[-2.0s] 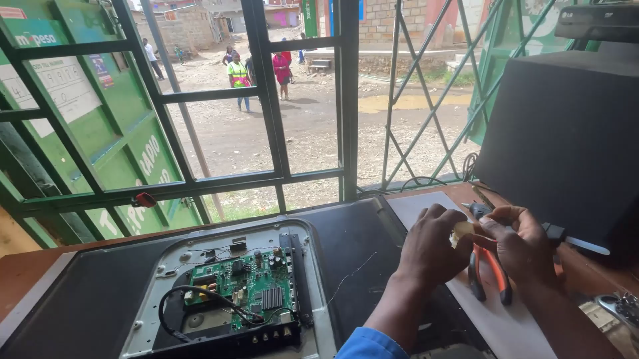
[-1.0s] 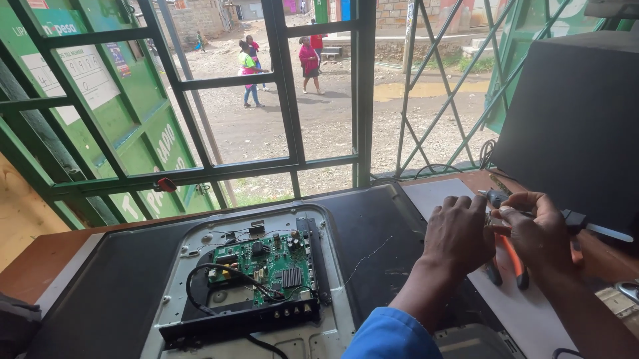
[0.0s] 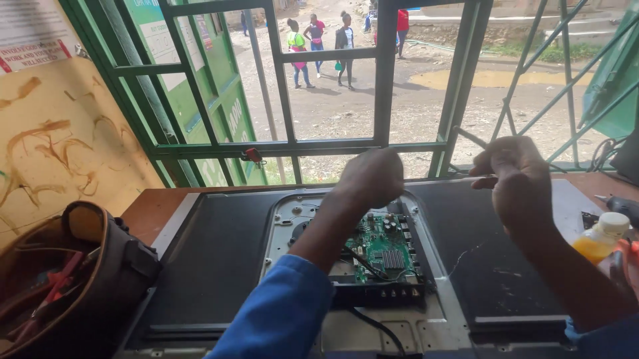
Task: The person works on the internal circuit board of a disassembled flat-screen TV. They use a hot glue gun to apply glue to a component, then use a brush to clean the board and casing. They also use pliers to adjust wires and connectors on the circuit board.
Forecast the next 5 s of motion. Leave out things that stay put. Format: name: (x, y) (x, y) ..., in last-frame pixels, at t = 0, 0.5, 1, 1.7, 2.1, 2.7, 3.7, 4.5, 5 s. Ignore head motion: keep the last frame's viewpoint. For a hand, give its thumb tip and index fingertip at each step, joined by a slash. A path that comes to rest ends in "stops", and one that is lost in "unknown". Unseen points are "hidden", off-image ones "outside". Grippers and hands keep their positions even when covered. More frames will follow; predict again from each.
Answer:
thin applicator stick: (475, 178) (368, 186) (355, 198) (351, 204) (353, 206) stops
left hand: (390, 181)/(387, 189) (347, 202)/(354, 199) (338, 197)/(341, 199) (334, 194)/(338, 199) (334, 192)/(338, 198) (336, 194)/(338, 198) (341, 197)/(344, 199) (346, 198)/(350, 197) (343, 200)/(349, 197)
right hand: (500, 154)/(485, 155) (385, 178)/(378, 178) (362, 190)/(359, 186) (356, 193)/(353, 192) (361, 197)/(355, 197) (360, 197)/(366, 203) (371, 202)/(362, 202) (367, 205)/(362, 207) (363, 197)/(355, 201)

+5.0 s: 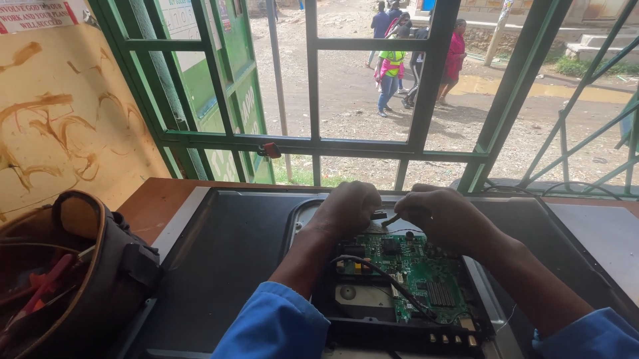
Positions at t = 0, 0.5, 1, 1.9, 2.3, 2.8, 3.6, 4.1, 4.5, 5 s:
thin applicator stick: (391, 220) (388, 221) (397, 222) (412, 192) (398, 178) hidden hidden hidden hidden hidden
left hand: (374, 209)/(381, 207) (373, 205)/(380, 203) (374, 208)/(381, 204) (377, 217)/(384, 208) (382, 219)/(383, 209) (389, 217)/(381, 209) stops
right hand: (403, 210)/(391, 213) (393, 211)/(388, 216) (402, 211)/(401, 214) (429, 193)/(424, 186) (420, 196)/(400, 193) (390, 220)/(386, 206) (388, 222)/(388, 209) stops

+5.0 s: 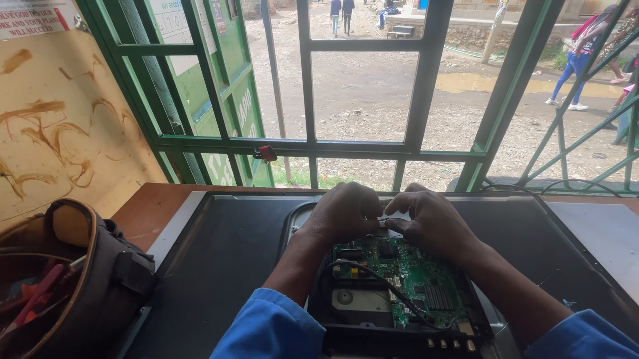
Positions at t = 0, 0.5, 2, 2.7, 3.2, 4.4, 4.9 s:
thin applicator stick: hidden hidden (404, 185) outside hidden hidden hidden
left hand: (385, 223)/(384, 214) (383, 224)/(382, 214) (378, 208)/(382, 196) outside outside outside outside
right hand: (386, 223)/(384, 215) (387, 223)/(384, 218) (421, 201)/(404, 196) outside outside outside outside

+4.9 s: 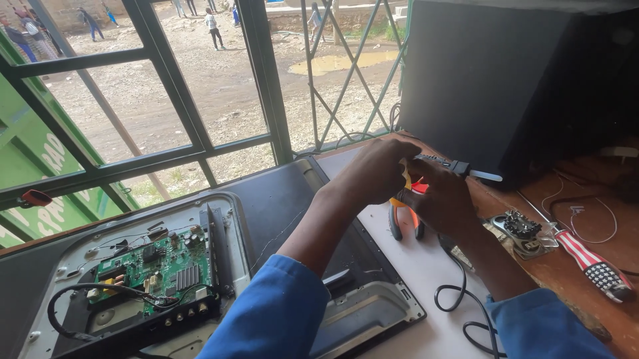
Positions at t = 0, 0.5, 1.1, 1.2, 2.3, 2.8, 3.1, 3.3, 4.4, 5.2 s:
small bottle of yellow liquid: (403, 185) (403, 186) (398, 183) (398, 184) (384, 186) (376, 201) (379, 195) (384, 194) (487, 189) (497, 188)
left hand: (406, 172)/(419, 157) (409, 156)/(407, 131) (417, 160)/(400, 130) (418, 161)/(386, 131) (403, 169)/(384, 145) (380, 186)/(385, 165) (397, 188)/(381, 168) (395, 184)/(387, 174) (500, 176)/(497, 166) (455, 171)/(462, 157)
right hand: (392, 190)/(400, 173) (390, 188)/(402, 172) (388, 186)/(403, 175) (386, 189)/(402, 179) (380, 190)/(388, 173) (374, 205)/(393, 207) (374, 202)/(387, 204) (378, 198)/(391, 197) (480, 187)/(499, 193) (490, 192)/(501, 181)

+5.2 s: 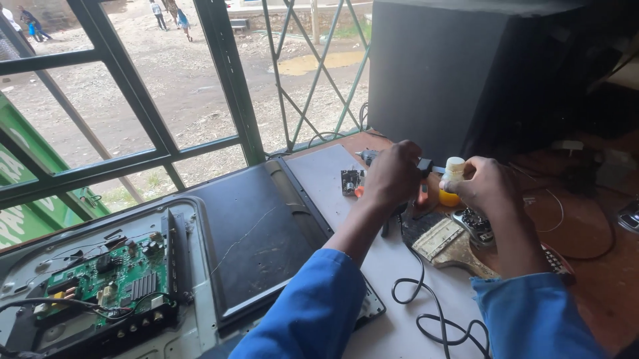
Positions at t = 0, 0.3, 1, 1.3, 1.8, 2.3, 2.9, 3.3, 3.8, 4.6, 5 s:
small bottle of yellow liquid: (451, 182) (455, 190) (447, 205) (447, 205) (447, 205) hidden hidden hidden hidden hidden hidden
wide paintbrush: (451, 247) (451, 247) (474, 249) (484, 187) (276, 230) (278, 240) (255, 200) (247, 148) (258, 150) (249, 173) (245, 169)
left hand: (414, 168)/(421, 153) (431, 209)/(445, 204) (454, 263)/(477, 236) (442, 210)/(449, 203) (244, 249)/(257, 213) (219, 272)/(229, 223) (202, 224)/(213, 215) (199, 229)/(189, 231) (215, 269)/(209, 250) (201, 213)/(197, 225) (150, 205)/(163, 148)
right hand: (447, 187)/(458, 175) (446, 192)/(472, 184) (459, 247)/(487, 245) (467, 200)/(461, 183) (264, 227)/(282, 218) (275, 237)/(276, 226) (249, 186)/(253, 183) (249, 143)/(246, 140) (254, 140)/(258, 138) (241, 160)/(246, 158) (242, 153)/(244, 151)

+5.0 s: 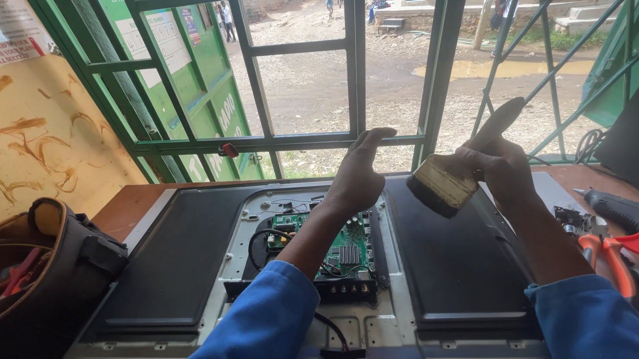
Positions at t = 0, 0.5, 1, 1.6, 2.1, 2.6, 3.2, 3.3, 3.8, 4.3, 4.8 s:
wide paintbrush: (456, 172) (435, 174) (501, 155) (489, 152) (473, 122) (463, 133) (318, 153) (354, 141) (301, 161) (175, 210) (201, 167)
left hand: (368, 181)/(394, 134) (399, 192)/(410, 165) (423, 229)/(436, 216) (427, 241)/(439, 229) (438, 254)/(441, 251) (420, 250)/(420, 238) (294, 194)/(298, 191) (259, 202)/(271, 198) (182, 203)/(193, 192) (129, 192)/(137, 184) (144, 183)/(163, 190)
right hand: (462, 155)/(462, 153) (429, 161)/(437, 161) (502, 138)/(510, 144) (482, 145)/(489, 146) (468, 124)/(476, 117) (455, 139)/(459, 143) (308, 152)/(314, 155) (344, 143)/(358, 143) (291, 165)/(300, 155) (165, 209)/(174, 205) (184, 165)/(198, 165)

